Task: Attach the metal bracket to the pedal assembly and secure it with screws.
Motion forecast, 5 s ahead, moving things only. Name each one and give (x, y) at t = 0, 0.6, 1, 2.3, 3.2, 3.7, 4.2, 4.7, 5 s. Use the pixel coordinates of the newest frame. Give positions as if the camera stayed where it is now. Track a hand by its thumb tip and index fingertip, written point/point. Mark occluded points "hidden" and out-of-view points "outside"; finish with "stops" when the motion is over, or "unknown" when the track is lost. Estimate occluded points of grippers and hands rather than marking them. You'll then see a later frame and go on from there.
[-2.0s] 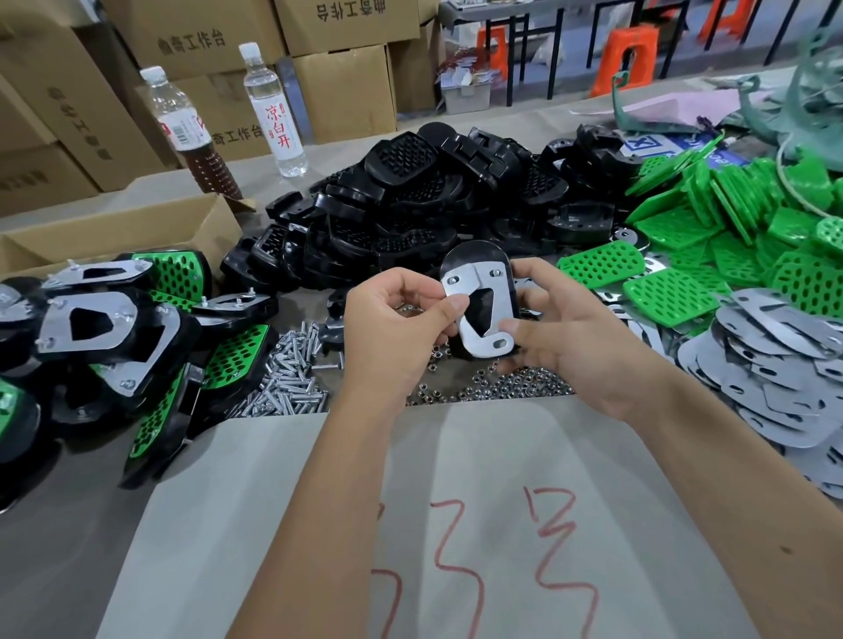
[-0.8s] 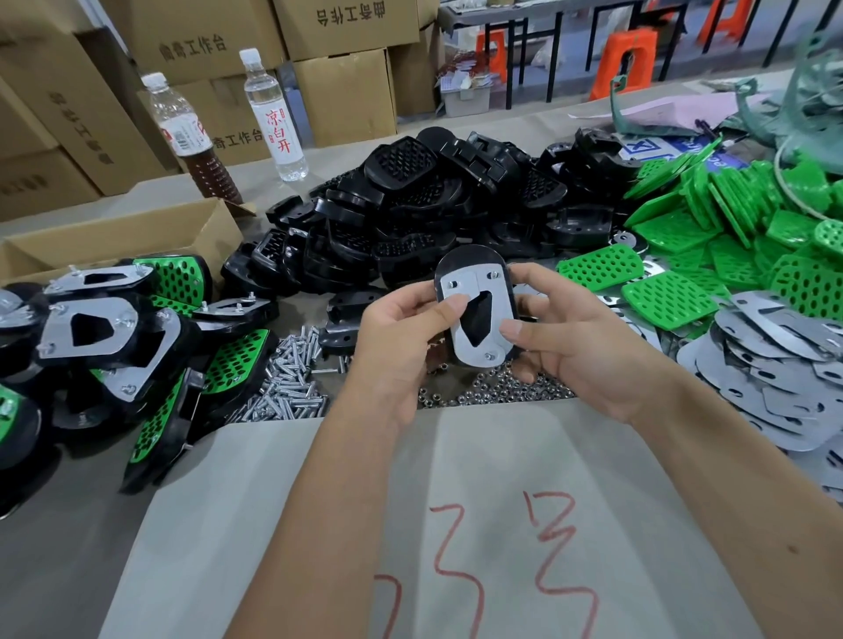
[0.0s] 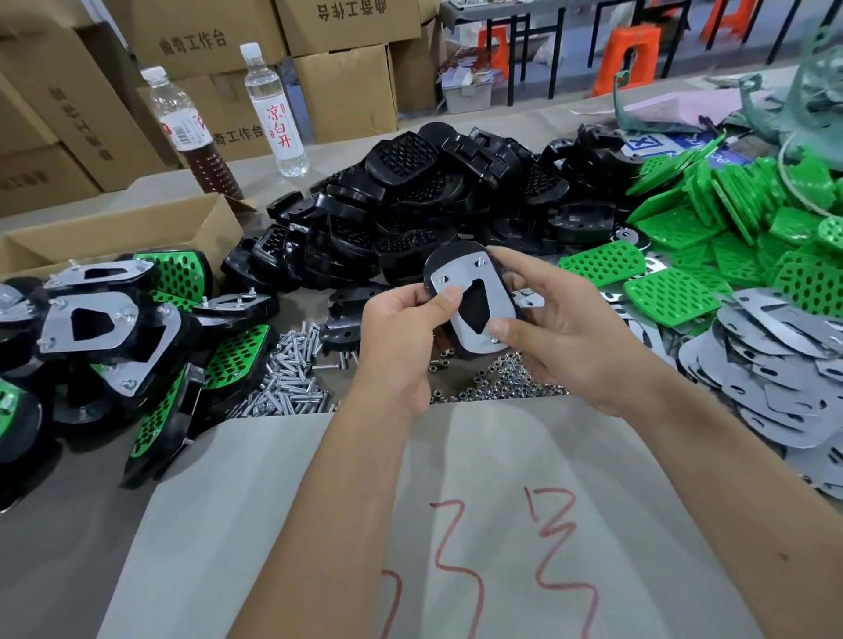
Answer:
black plastic pedal: (470, 295) (457, 273) (414, 277) (469, 318) (479, 321) (461, 317) (472, 317) (486, 306) (505, 308)
silver metal bracket: (474, 302) (462, 280) (420, 282) (472, 329) (482, 330) (461, 325) (479, 327) (494, 310) (510, 302)
left hand: (454, 296)/(467, 301) (445, 283)/(447, 283) (404, 284)/(405, 284) (461, 305)/(452, 307) (472, 303)/(464, 304) (449, 302)/(439, 304) (460, 297)/(447, 297) (489, 288)/(466, 294) (513, 290)/(485, 302)
right hand: (492, 326)/(480, 253) (494, 306)/(483, 298) (483, 342)/(480, 341) (497, 303)/(494, 298) (496, 299)/(496, 287) (495, 291)/(531, 324) (492, 301)/(502, 296) (512, 273)/(525, 285) (530, 255)/(543, 270)

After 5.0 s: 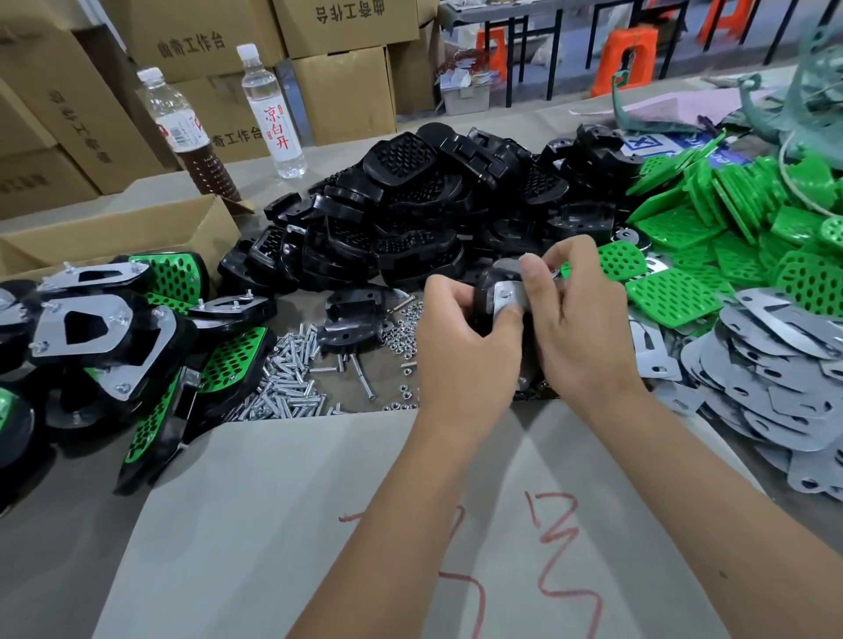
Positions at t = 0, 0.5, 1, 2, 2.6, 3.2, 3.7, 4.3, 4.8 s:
black plastic pedal: (504, 310) (490, 315) (479, 314) (414, 300) (476, 282) stops
silver metal bracket: (510, 303) (494, 306) (487, 317) (422, 311) (490, 286) (494, 288) (484, 292) stops
left hand: (513, 291)/(484, 303) (494, 294)/(466, 304) (482, 295)/(457, 306) (417, 283)/(392, 289) (476, 298)/(457, 288) (486, 296)/(465, 290) (473, 306)/(458, 293) stops
right hand: (529, 256)/(543, 271) (517, 281)/(519, 263) (510, 291)/(506, 267) (464, 379)/(475, 379) (486, 291)/(493, 286) (491, 287)/(499, 276) (494, 293)/(495, 285) (502, 291)/(499, 280) (494, 292)/(494, 284)

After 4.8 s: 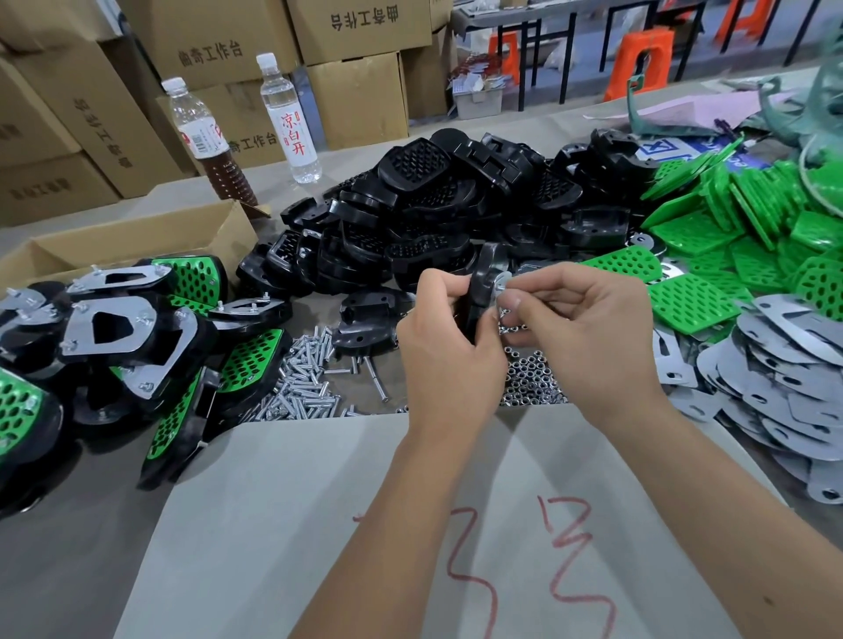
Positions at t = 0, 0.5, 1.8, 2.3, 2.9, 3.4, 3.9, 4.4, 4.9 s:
black plastic pedal: (485, 291) (492, 293) (504, 341) (493, 349) (498, 347) (503, 345) (501, 325) (487, 316) (502, 330)
silver metal bracket: (499, 292) (504, 297) (508, 343) (495, 346) (499, 344) (506, 350) (504, 351) (509, 354) (513, 356)
small steel nut: (501, 291) (507, 286) (510, 301) (504, 306) (507, 312) hidden hidden hidden hidden
left hand: (489, 304)/(473, 294) (496, 308)/(480, 298) (499, 315)/(492, 296) (490, 320)/(492, 307) (492, 319)/(493, 310) (493, 313)/(492, 296) (492, 304)/(478, 282) (496, 308)/(486, 286) (496, 310)/(486, 293)
right hand: (507, 296)/(507, 289) (508, 295)/(511, 281) (523, 300)/(513, 298) (505, 298)/(505, 308) (538, 266)/(511, 301) (507, 297)/(524, 308) (508, 279)/(531, 308) (511, 285)/(520, 305) (512, 285)/(527, 314)

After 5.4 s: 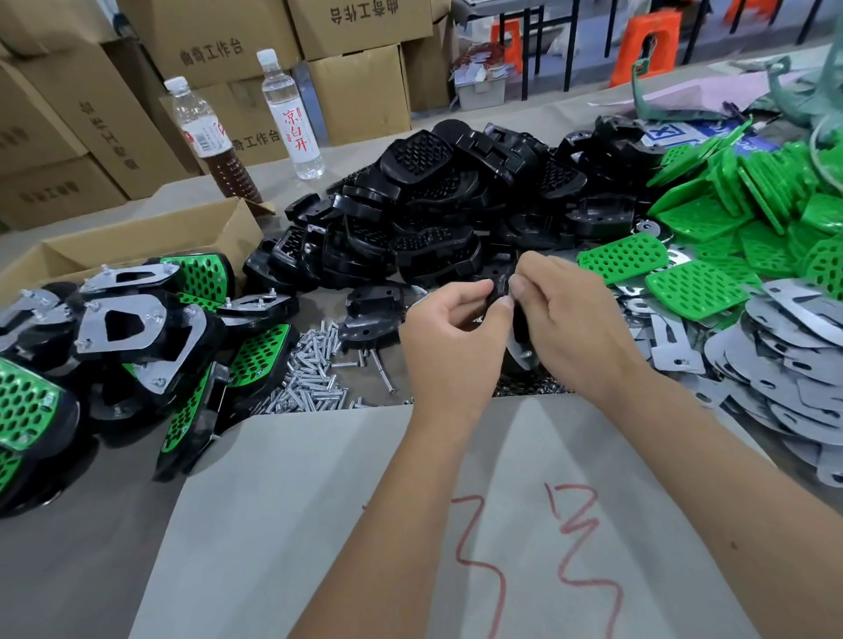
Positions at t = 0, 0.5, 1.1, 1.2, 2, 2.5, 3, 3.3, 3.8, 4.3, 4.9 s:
black plastic pedal: (511, 323) (517, 328) (511, 326) (516, 328) (500, 323) (496, 323) (498, 327) (499, 326) (497, 321) (448, 301) (444, 322)
silver metal bracket: (519, 339) (525, 334) (519, 333) (516, 344) (510, 352) (504, 347) (505, 358) (502, 359) (504, 358) (455, 309) (446, 316)
small steel nut: hidden hidden hidden hidden hidden hidden hidden hidden hidden (447, 275) (429, 294)
left hand: (501, 300)/(492, 284) (502, 308)/(499, 286) (506, 302)/(495, 284) (521, 302)/(497, 284) (510, 312)/(484, 278) (501, 303)/(475, 277) (505, 311)/(483, 278) (504, 310)/(481, 274) (504, 303)/(481, 269) (450, 297)/(414, 274) (438, 332)/(441, 338)
right hand: (522, 275)/(536, 301) (524, 269)/(544, 303) (521, 275)/(539, 304) (519, 270)/(547, 309) (511, 276)/(531, 306) (508, 295)/(514, 306) (497, 289)/(524, 309) (506, 291)/(526, 315) (504, 280)/(516, 301) (499, 378)/(498, 366) (495, 358)/(502, 360)

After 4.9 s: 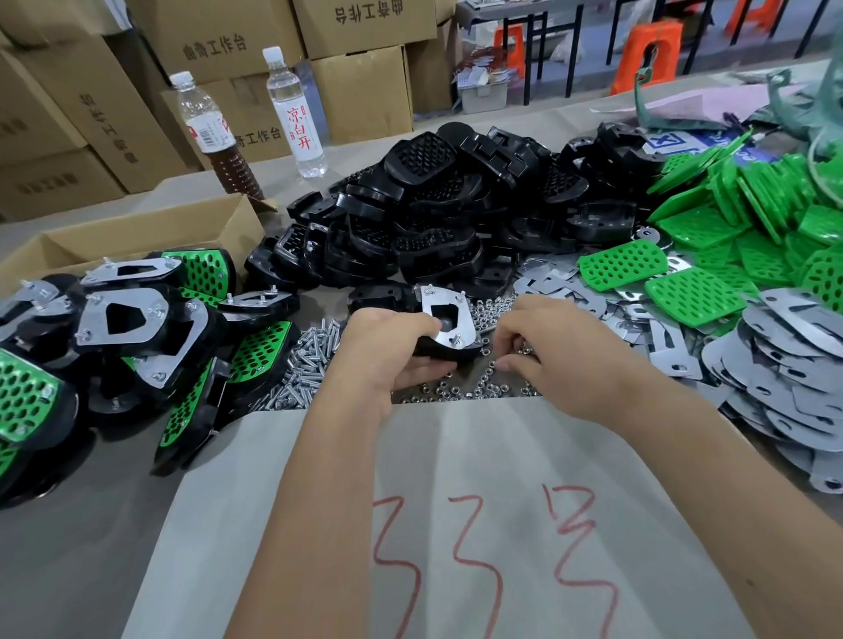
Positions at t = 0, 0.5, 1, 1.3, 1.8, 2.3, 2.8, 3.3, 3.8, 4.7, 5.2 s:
black plastic pedal: (445, 323) (449, 310) (458, 310) (465, 309) (466, 309) (469, 306) (475, 312) (468, 306) (465, 300) (476, 298) (459, 289)
silver metal bracket: (448, 316) (454, 305) (463, 302) (469, 303) (470, 304) (473, 302) (479, 307) (472, 302) (466, 296) (479, 293) (466, 285)
small steel nut: (460, 295) (467, 283) (474, 279) (481, 280) (482, 280) (485, 277) (491, 283) (481, 276) (469, 268) (484, 266) (448, 251)
small steel nut: (431, 294) (435, 282) (444, 278) (451, 279) (451, 279) (453, 281) (458, 285) (450, 280) (439, 279) (452, 275) (428, 282)
small steel nut: hidden (475, 329) (476, 331) (483, 323) (478, 328) (482, 330) (482, 340) (484, 329) (484, 320) (495, 313) (494, 306)
left hand: (439, 332)/(442, 338) (463, 327)/(434, 322) (469, 325)/(453, 321) (476, 327)/(450, 319) (472, 328)/(454, 329) (474, 329)/(464, 330) (475, 339)/(475, 336) (476, 328)/(471, 330) (469, 324)/(467, 323) (485, 322)/(487, 322) (485, 306)/(483, 285)
right hand: (495, 359)/(502, 361) (484, 329)/(484, 332) (484, 336)/(484, 330) (494, 318)/(496, 319) (484, 325)/(481, 326) (487, 335)/(482, 330) (494, 341)/(481, 335) (477, 348)/(487, 335) (495, 297)/(494, 327) (493, 320)/(494, 312) (500, 307)/(494, 300)

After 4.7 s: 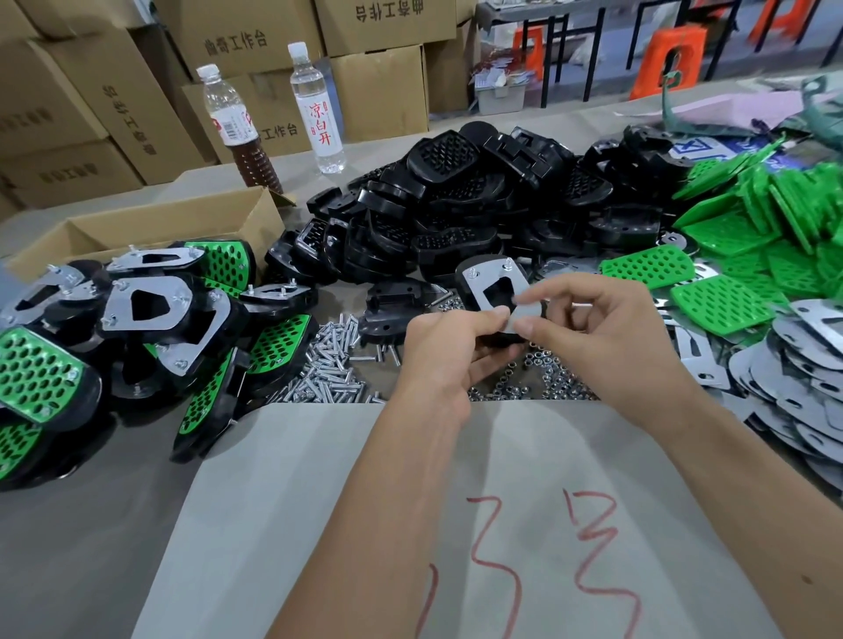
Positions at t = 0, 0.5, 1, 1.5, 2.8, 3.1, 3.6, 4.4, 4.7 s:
black plastic pedal: (498, 298) (482, 288) (486, 291) (488, 291) (469, 297) (468, 298) (467, 294) (474, 297) (460, 309)
silver metal bracket: (501, 292) (488, 284) (494, 288) (494, 287) (481, 290) (481, 292) (477, 286) (486, 287) (472, 304)
small steel nut: (507, 266) (472, 250) (478, 255) (471, 258) (470, 265) (471, 266) (471, 262) (479, 267) (475, 278)
small steel nut: (474, 274) (450, 280) (456, 283) (455, 288) (461, 283) (461, 286) (456, 279) (463, 280) (454, 280)
small steel nut: (518, 314) (518, 306) (523, 303) (534, 296) hidden hidden hidden hidden hidden
left hand: (506, 322)/(508, 323) (508, 306)/(505, 285) (483, 290)/(499, 291) (488, 291)/(500, 290) (487, 290)/(486, 294) (485, 291)/(485, 299) (479, 292)/(480, 291) (496, 292)/(491, 292) (476, 301)/(476, 303)
right hand: (515, 321)/(517, 312) (524, 307)/(519, 300) (524, 307)/(520, 305) (524, 298)/(544, 301) (516, 308)/(528, 323) (517, 311)/(532, 335) (509, 304)/(531, 324) (518, 305)/(531, 322) (505, 328)/(520, 344)

